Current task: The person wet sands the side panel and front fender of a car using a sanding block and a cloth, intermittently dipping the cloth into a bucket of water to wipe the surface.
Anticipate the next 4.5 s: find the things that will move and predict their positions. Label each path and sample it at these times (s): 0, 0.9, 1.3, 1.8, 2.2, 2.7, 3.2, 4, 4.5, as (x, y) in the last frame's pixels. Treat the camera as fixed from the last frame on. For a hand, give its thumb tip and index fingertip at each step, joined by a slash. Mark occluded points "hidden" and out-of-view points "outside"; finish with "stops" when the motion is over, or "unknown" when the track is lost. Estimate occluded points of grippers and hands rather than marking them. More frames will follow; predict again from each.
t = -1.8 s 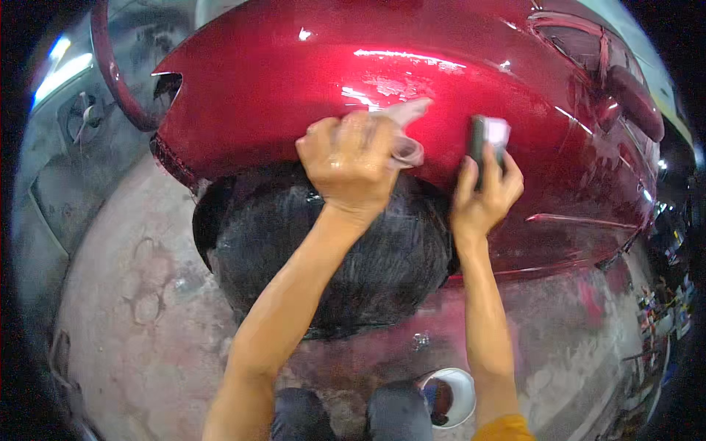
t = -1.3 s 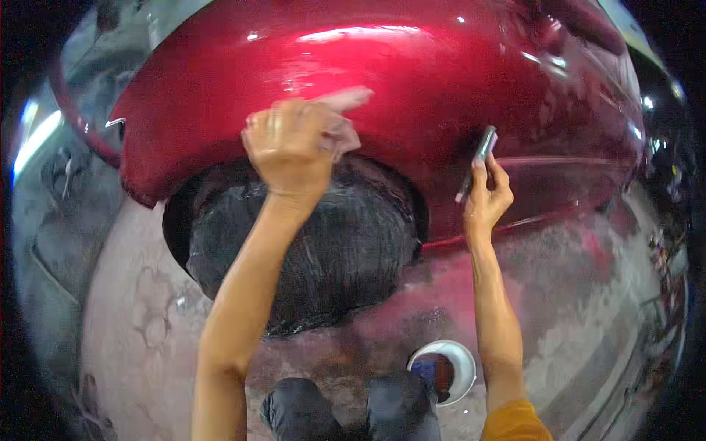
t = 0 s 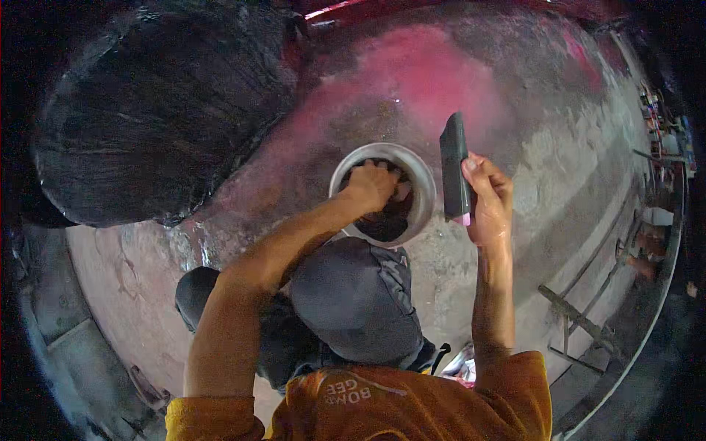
pale pink cloth: (397, 196) (389, 172) hidden (319, 21) hidden hidden hidden hidden hidden
sanding block wrapped in dark sandpaper: (457, 171) (481, 168) (471, 167) (491, 180) (459, 153) (440, 89) hidden hidden hidden
left hand: (387, 200)/(389, 178) (396, 159)/(392, 149) unknown
right hand: (466, 161)/(458, 153) (506, 164)/(487, 160) (494, 166)/(477, 160) (510, 176)/(500, 172) (480, 147)/(471, 149) (456, 72)/(449, 77) unknown

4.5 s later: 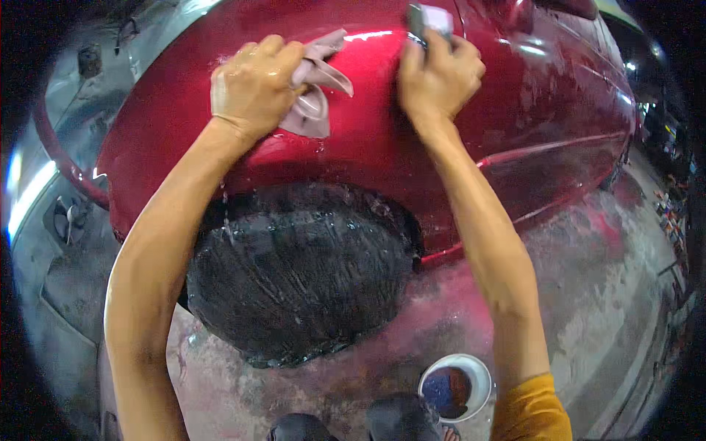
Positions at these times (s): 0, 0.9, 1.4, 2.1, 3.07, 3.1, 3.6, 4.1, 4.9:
pale pink cloth: (313, 83) (399, 104) (401, 138) (436, 174) (409, 120) (418, 120) (471, 151) (459, 175) (460, 185)
sanding block wrapped in dark sandpaper: (428, 29) (418, 149) (427, 204) (431, 205) (482, 184) (473, 188) (441, 205) (465, 216) (454, 219)
left hand: (299, 83)/(290, 62) (398, 100)/(402, 82) (393, 127)/(401, 115) (424, 164)/(428, 157) (403, 120)/(407, 105) (408, 119)/(412, 105) (459, 141)/(463, 133) (453, 162)/(456, 156) (454, 173)/(458, 166)
right hand: (407, 62)/(427, 43) (408, 186)/(423, 169) (411, 220)/(429, 207) (411, 220)/(428, 216) (468, 186)/(480, 189) (463, 186)/(476, 189) (441, 202)/(457, 204) (450, 212)/(463, 216) (435, 220)/(452, 219)

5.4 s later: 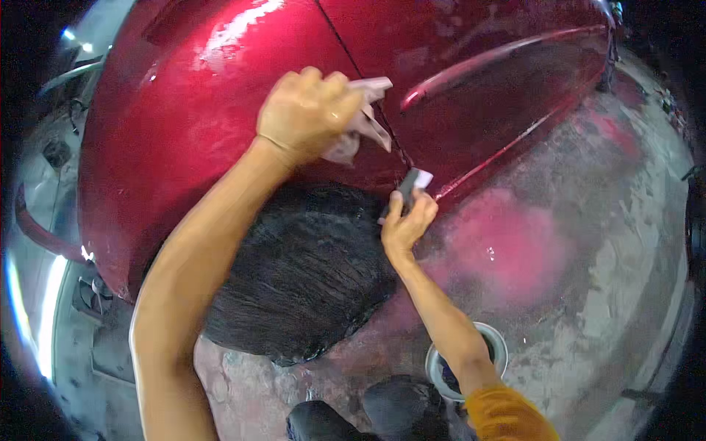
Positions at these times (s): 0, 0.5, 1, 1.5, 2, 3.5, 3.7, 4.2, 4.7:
pale pink cloth: (362, 117) (305, 121) (164, 145) (144, 169) (123, 209) (144, 150) (147, 174) (113, 247) (127, 254)
sanding block wrapped in dark sandpaper: (410, 190) (371, 134) (216, 127) (188, 189) (147, 208) (216, 141) (256, 104) (126, 185) (139, 218)
left hand: (349, 113)/(349, 103) (290, 118)/(281, 112) (158, 146)/(142, 146) (138, 176)/(120, 177) (120, 205)/(108, 210) (153, 164)/(131, 154) (151, 187)/(135, 183) (114, 248)/(103, 252) (126, 257)/(116, 264)
right hand: (383, 189)/(405, 181) (346, 154)/(368, 140) (220, 162)/(221, 132) (196, 212)/(188, 187) (164, 225)/(149, 203) (219, 167)/(210, 138) (252, 127)/(260, 93) (144, 208)/(130, 189) (159, 235)/(139, 222)

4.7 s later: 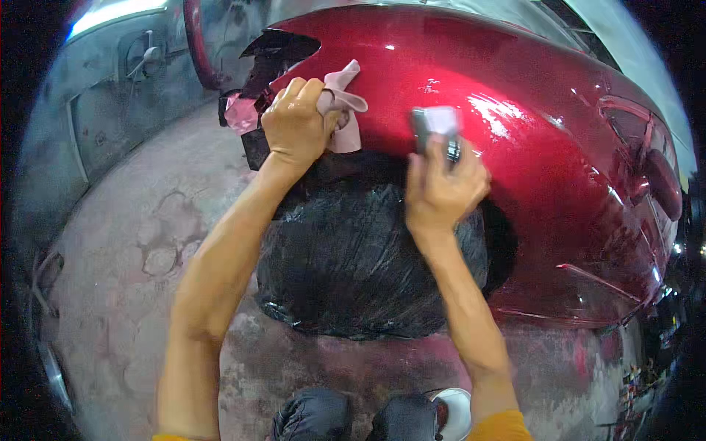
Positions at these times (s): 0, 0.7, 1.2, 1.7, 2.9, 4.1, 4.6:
pale pink cloth: (340, 106) (303, 116) (296, 145) (310, 86) (329, 95) (322, 86) (322, 87)
sanding block wrapped in dark sandpaper: (436, 133) (349, 137) (338, 88) (439, 119) (517, 155) (369, 133) (399, 151)
left hand: (331, 104)/(315, 91) (300, 117)/(287, 111) (293, 139)/(279, 133) (308, 78)/(290, 71) (319, 97)/(316, 77) (331, 81)/(320, 68) (324, 90)/(317, 76)
right hand: (420, 160)/(439, 140) (359, 163)/(360, 137) (346, 120)/(349, 100) (430, 143)/(443, 116) (484, 148)/(509, 138) (376, 176)/(392, 151) (369, 172)/(386, 147)

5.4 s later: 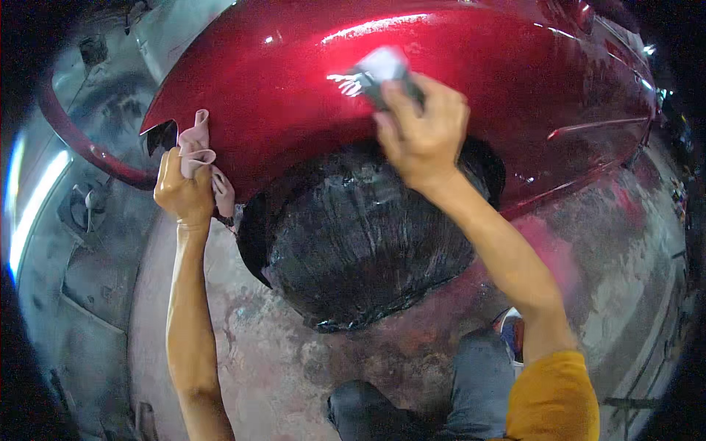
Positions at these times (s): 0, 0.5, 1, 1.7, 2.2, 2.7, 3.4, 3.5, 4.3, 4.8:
pale pink cloth: (201, 157) (315, 86) (483, 45) (513, 67) (544, 125) (523, 329) (511, 340) (511, 337) hidden hidden
sanding block wrapped in dark sandpaper: (386, 79) (513, 82) (525, 104) (524, 108) (503, 190) (566, 305) (564, 334) (564, 334) hidden hidden
left hand: (207, 151)/(195, 152) (317, 63)/(299, 62) (479, 30)/(471, 20) (503, 72)/(511, 57) (531, 121)/(534, 115) (529, 317)/(520, 311) (506, 339)/(508, 332) (504, 338)/(506, 330) (500, 345)/(497, 343) (499, 349)/(494, 348)
right hand: (378, 126)/(382, 98) (476, 93)/(498, 75) (513, 94)/(529, 78) (502, 121)/(519, 112) (496, 193)/(507, 187) (572, 300)/(568, 300) (571, 328)/(569, 329) (572, 328)/(570, 328) (505, 324)/(509, 323) (497, 334)/(496, 329)

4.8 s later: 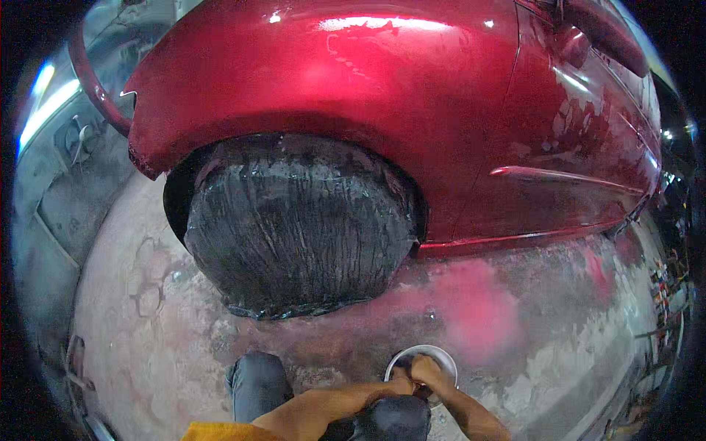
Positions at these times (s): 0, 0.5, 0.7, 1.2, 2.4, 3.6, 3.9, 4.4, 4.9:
pale pink cloth: hidden hidden (435, 387) (451, 138) (436, 55) (248, 53) (219, 61) (186, 79) (167, 84)
sanding block wrapped in dark sandpaper: hidden hidden (447, 375) (468, 332) (453, 120) (301, 74) (288, 43) (210, 77) (196, 67)
left hand: (410, 390)/(406, 387) (417, 391)/(415, 391) (417, 386)/(426, 381) (449, 144)/(457, 115) (434, 53)/(434, 34) (245, 52)/(231, 41) (212, 58)/(199, 57) (183, 78)/(171, 78) (163, 84)/(156, 91)
right hand: (411, 374)/(413, 369) (418, 365)/(418, 364) (438, 361)/(435, 356) (482, 325)/(472, 324) (431, 115)/(461, 102) (325, 86)/(335, 57) (300, 80)/(297, 51) (234, 102)/(228, 82) (212, 96)/(214, 77)

